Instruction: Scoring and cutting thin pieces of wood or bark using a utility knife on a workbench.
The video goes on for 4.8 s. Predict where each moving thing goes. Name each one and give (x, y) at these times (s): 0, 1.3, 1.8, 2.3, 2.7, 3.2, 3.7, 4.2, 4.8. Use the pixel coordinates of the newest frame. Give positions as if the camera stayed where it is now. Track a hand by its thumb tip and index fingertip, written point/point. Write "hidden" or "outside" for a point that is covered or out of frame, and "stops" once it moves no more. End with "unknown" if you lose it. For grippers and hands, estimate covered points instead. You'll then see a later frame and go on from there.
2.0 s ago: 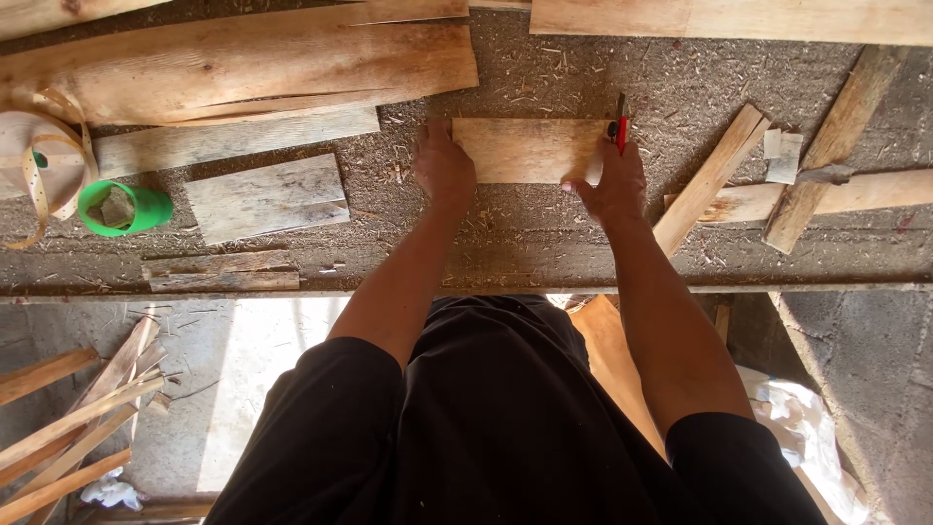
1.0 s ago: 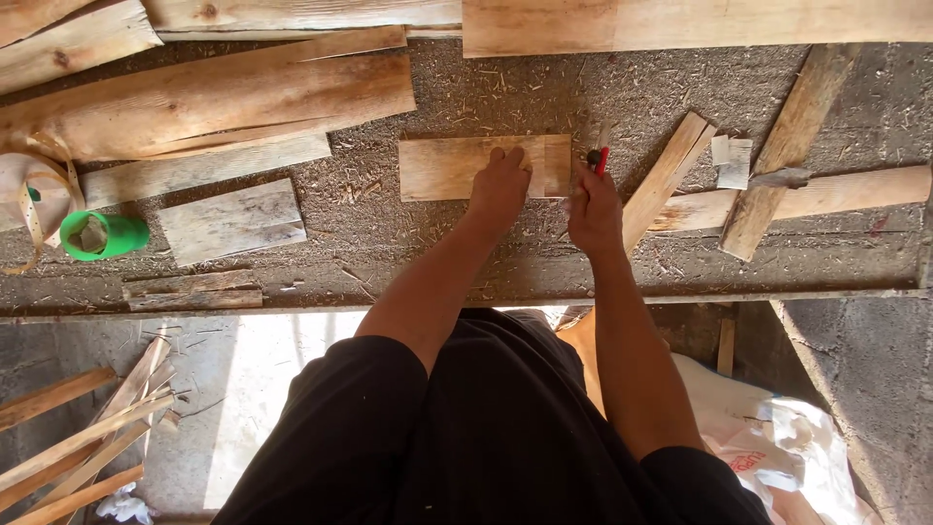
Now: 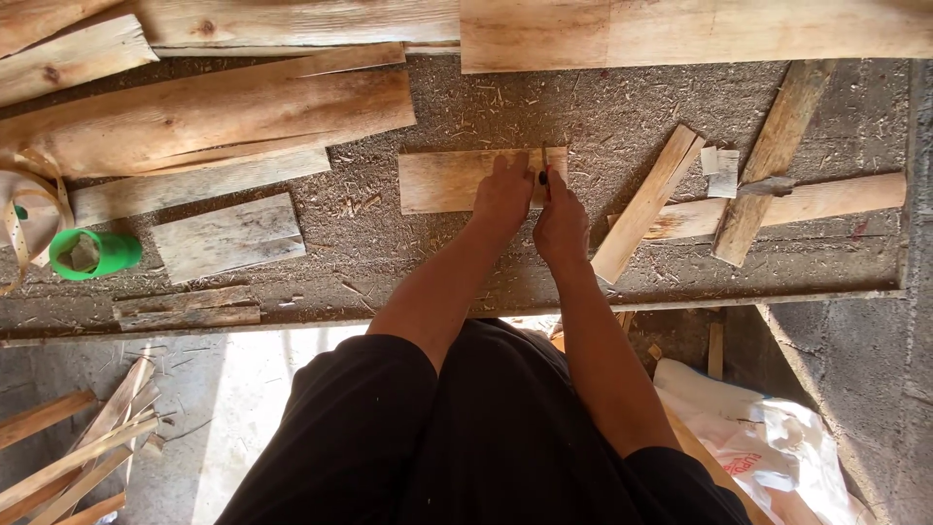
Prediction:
red utility knife: (545, 181) (539, 200) (538, 227) (544, 240) (537, 179) (533, 179) (540, 201) (539, 253) (540, 195)
left hand: (514, 196)/(521, 176) (512, 198)/(512, 185) (509, 197)/(512, 170) (506, 195)/(509, 174) (504, 202)/(515, 181) (512, 199)/(514, 180) (507, 202)/(509, 180) (515, 195)/(514, 174) (510, 210)/(516, 196)
right hand: (549, 201)/(549, 168) (544, 215)/(540, 190) (543, 247)/(540, 219) (547, 262)/(547, 229) (540, 196)/(543, 169) (534, 196)/(542, 165) (548, 219)/(541, 194) (548, 268)/(542, 237) (542, 210)/(548, 183)

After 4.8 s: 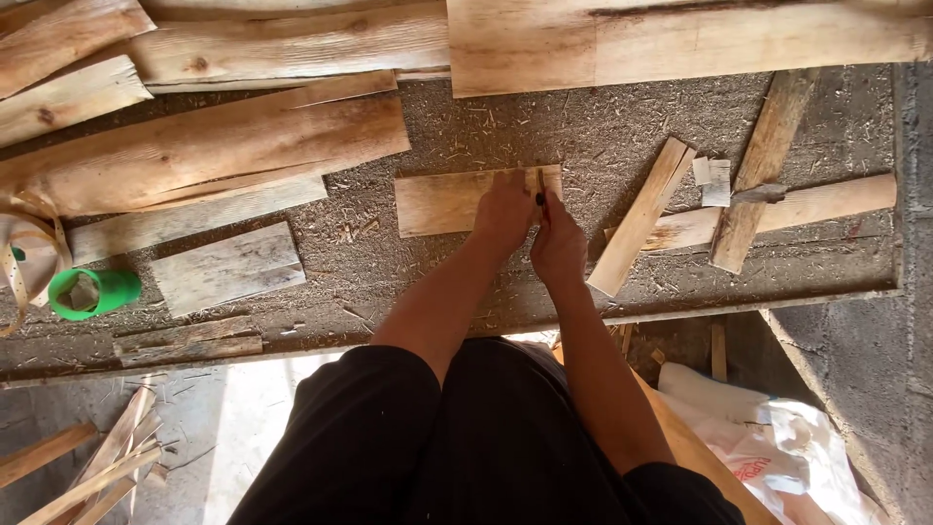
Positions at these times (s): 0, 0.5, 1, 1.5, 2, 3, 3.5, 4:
red utility knife: (542, 203) (537, 197) (537, 181) (540, 212) (545, 254) (533, 193) (537, 210) (543, 243)
left hand: (513, 219)/(518, 205) (517, 213)/(525, 203) (510, 208)/(516, 187) (503, 210)/(509, 190) (521, 197)/(516, 173) (509, 215)/(516, 192) (509, 216)/(513, 202) (513, 205)/(512, 185)
right hand: (546, 218)/(550, 191) (543, 208)/(544, 183) (540, 199)/(542, 171) (549, 227)/(540, 203) (550, 277)/(542, 253) (537, 203)/(540, 178) (545, 230)/(539, 206) (552, 273)/(544, 243)

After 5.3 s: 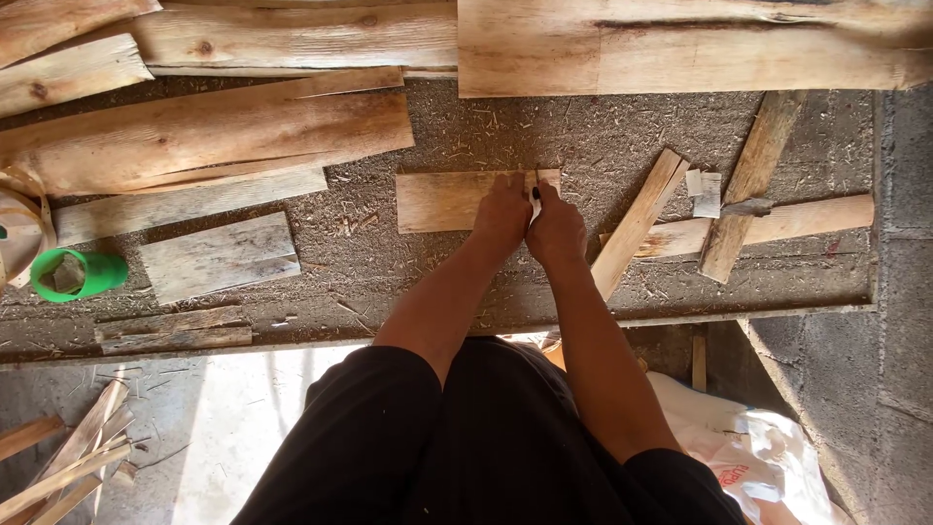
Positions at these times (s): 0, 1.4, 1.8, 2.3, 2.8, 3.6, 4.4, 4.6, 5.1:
red utility knife: (536, 194) (588, 241) (579, 205) (540, 216) stops
stained rectangular veneer piece: (468, 201) (468, 201) (468, 201) (468, 201) (468, 201) (468, 201) (467, 215) (464, 226) (458, 232)
left hand: (514, 218)/(517, 198) (511, 220)/(515, 197) (503, 225)/(521, 196) (506, 221)/(513, 191) (502, 222)/(510, 194) (495, 231)/(505, 197) (513, 262)/(503, 178) (510, 269)/(504, 189) (503, 274)/(498, 188)
right hand: (539, 209)/(542, 183) (577, 240)/(599, 209) (589, 222)/(622, 182) (532, 190)/(571, 164) (527, 193)/(571, 171) (526, 192)/(575, 176) (560, 184)/(554, 193) (559, 185)/(550, 202) (543, 205)/(536, 197)

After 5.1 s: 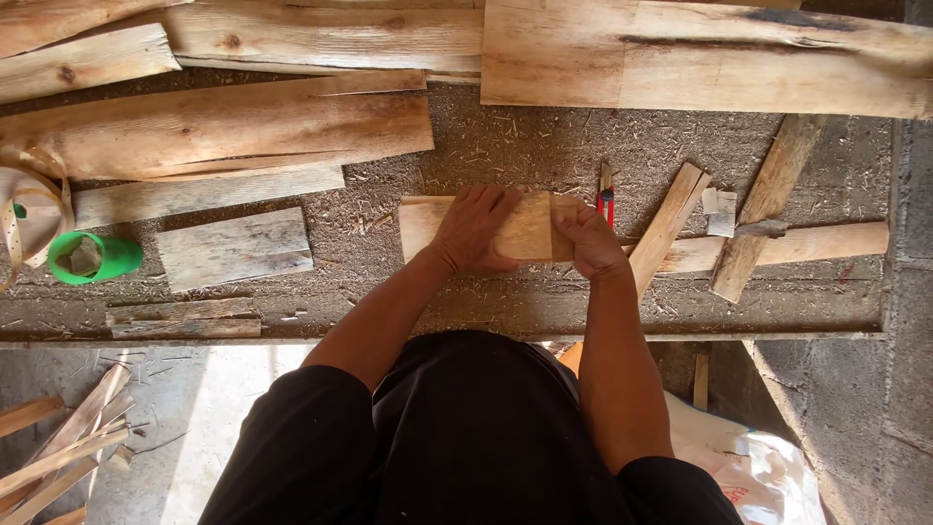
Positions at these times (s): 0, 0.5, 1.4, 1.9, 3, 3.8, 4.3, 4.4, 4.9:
red utility knife: (606, 204) (606, 204) (606, 204) (622, 201) (548, 225) (546, 249) (570, 278) (580, 261) (576, 223)
stained rectangular veneer piece: (475, 229) (467, 232) (468, 232) (446, 212) (427, 188) (427, 188) (427, 188) (427, 188) (416, 182)
pale rectangular veneer piece: hidden hidden hidden (515, 220) (463, 221) (463, 218) stops
small veneer offcut: (564, 226) (550, 210) (607, 200) (654, 203) stops
left hand: (519, 272)/(520, 187) (510, 266)/(503, 191) (517, 272)/(508, 197) (497, 245)/(490, 170) (509, 244)/(515, 211) (513, 245)/(516, 212) (504, 249)/(512, 219) (486, 233)/(486, 223) (368, 218)/(344, 215)
right hand: (561, 207)/(554, 199) (539, 220)/(547, 214) (602, 205)/(598, 195) (597, 220)/(624, 204) (544, 238)/(549, 202) (550, 271)/(543, 239) (565, 289)/(573, 273) (574, 271)/(579, 263) (576, 236)/(595, 220)

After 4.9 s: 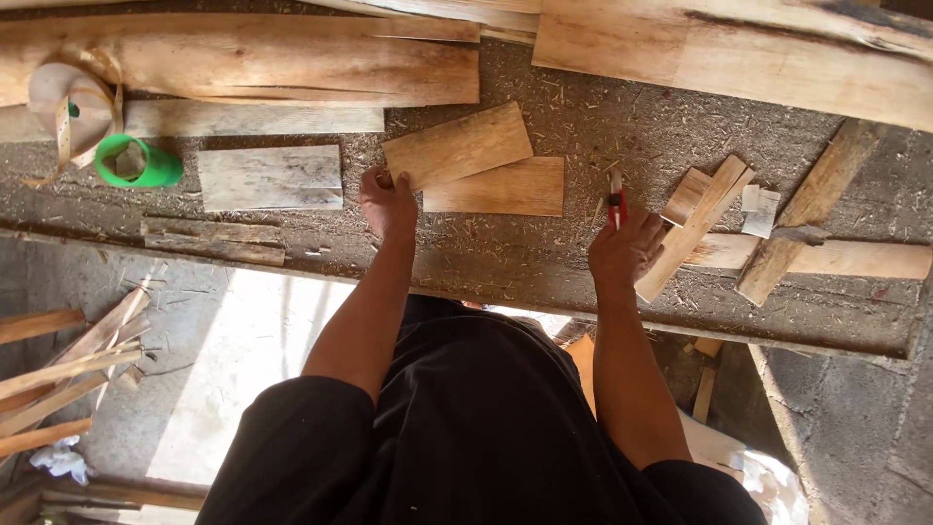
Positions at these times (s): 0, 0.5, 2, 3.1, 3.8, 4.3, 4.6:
red utility knife: (615, 206) (633, 219) (633, 219) (633, 219) (633, 219) (638, 207) (666, 210)
stained rectangular veneer piece: (458, 146) (472, 152) (574, 254) (510, 224) (467, 182) (475, 184) (483, 183)
pale rectangular veneer piece: (494, 188) (494, 188) (470, 195) (295, 183) (269, 186) stops
short light wood strip: (694, 227) (694, 227) (694, 227) (694, 227) (694, 227) (694, 227) (721, 229)
left hand: (404, 176)/(381, 170) (407, 183)/(396, 171) (423, 224)/(437, 158) (299, 204)/(314, 141) (353, 192)/(335, 149) (427, 199)/(411, 176) (434, 205)/(412, 179)
right hand: (611, 221)/(634, 208) (542, 214)/(554, 190) (640, 275)/(644, 270) (584, 245)/(582, 237) (591, 223)/(617, 208) (634, 227)/(658, 221) (661, 223)/(687, 221)

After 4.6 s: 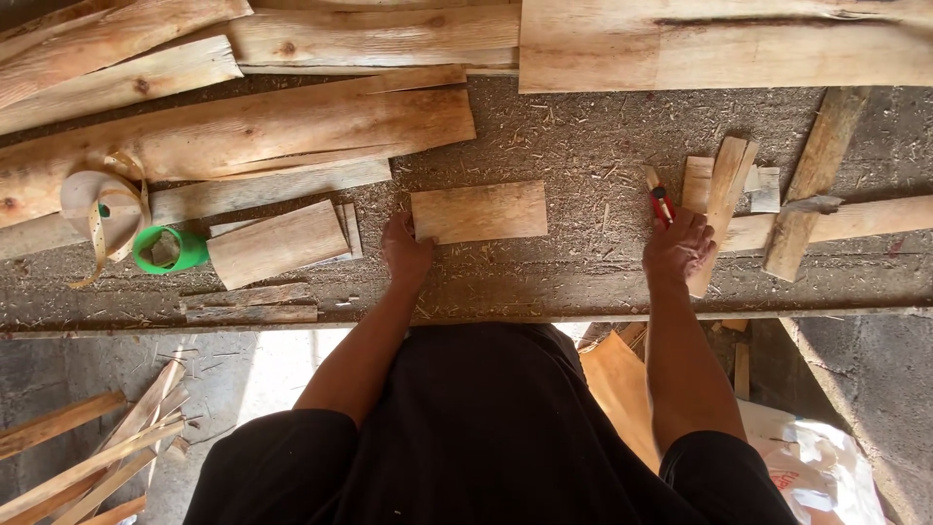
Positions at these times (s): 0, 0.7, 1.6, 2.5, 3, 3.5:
red utility knife: (662, 206) (673, 213) (603, 217) (615, 226) (648, 262) (614, 217)
stained rectangular veneer piece: (480, 211) (521, 205) (547, 222) (530, 226) (549, 269) (523, 210)
short light wood strip: (720, 216) (755, 237) stops
wide veneer sheet with dark streak: (729, 41) (729, 41) (770, 49) (729, 72) (685, 136) (676, 186)
left hand: (435, 240)/(410, 218) (468, 218)/(454, 219) (537, 92)/(516, 91) (501, 125)/(498, 117) (435, 188)/(432, 184) (426, 224)/(423, 221)
right hand: (659, 219)/(684, 212) (666, 221)/(675, 221) (570, 238)/(616, 217) (588, 242)/(595, 240) (617, 279)/(618, 271) (586, 236)/(590, 232)

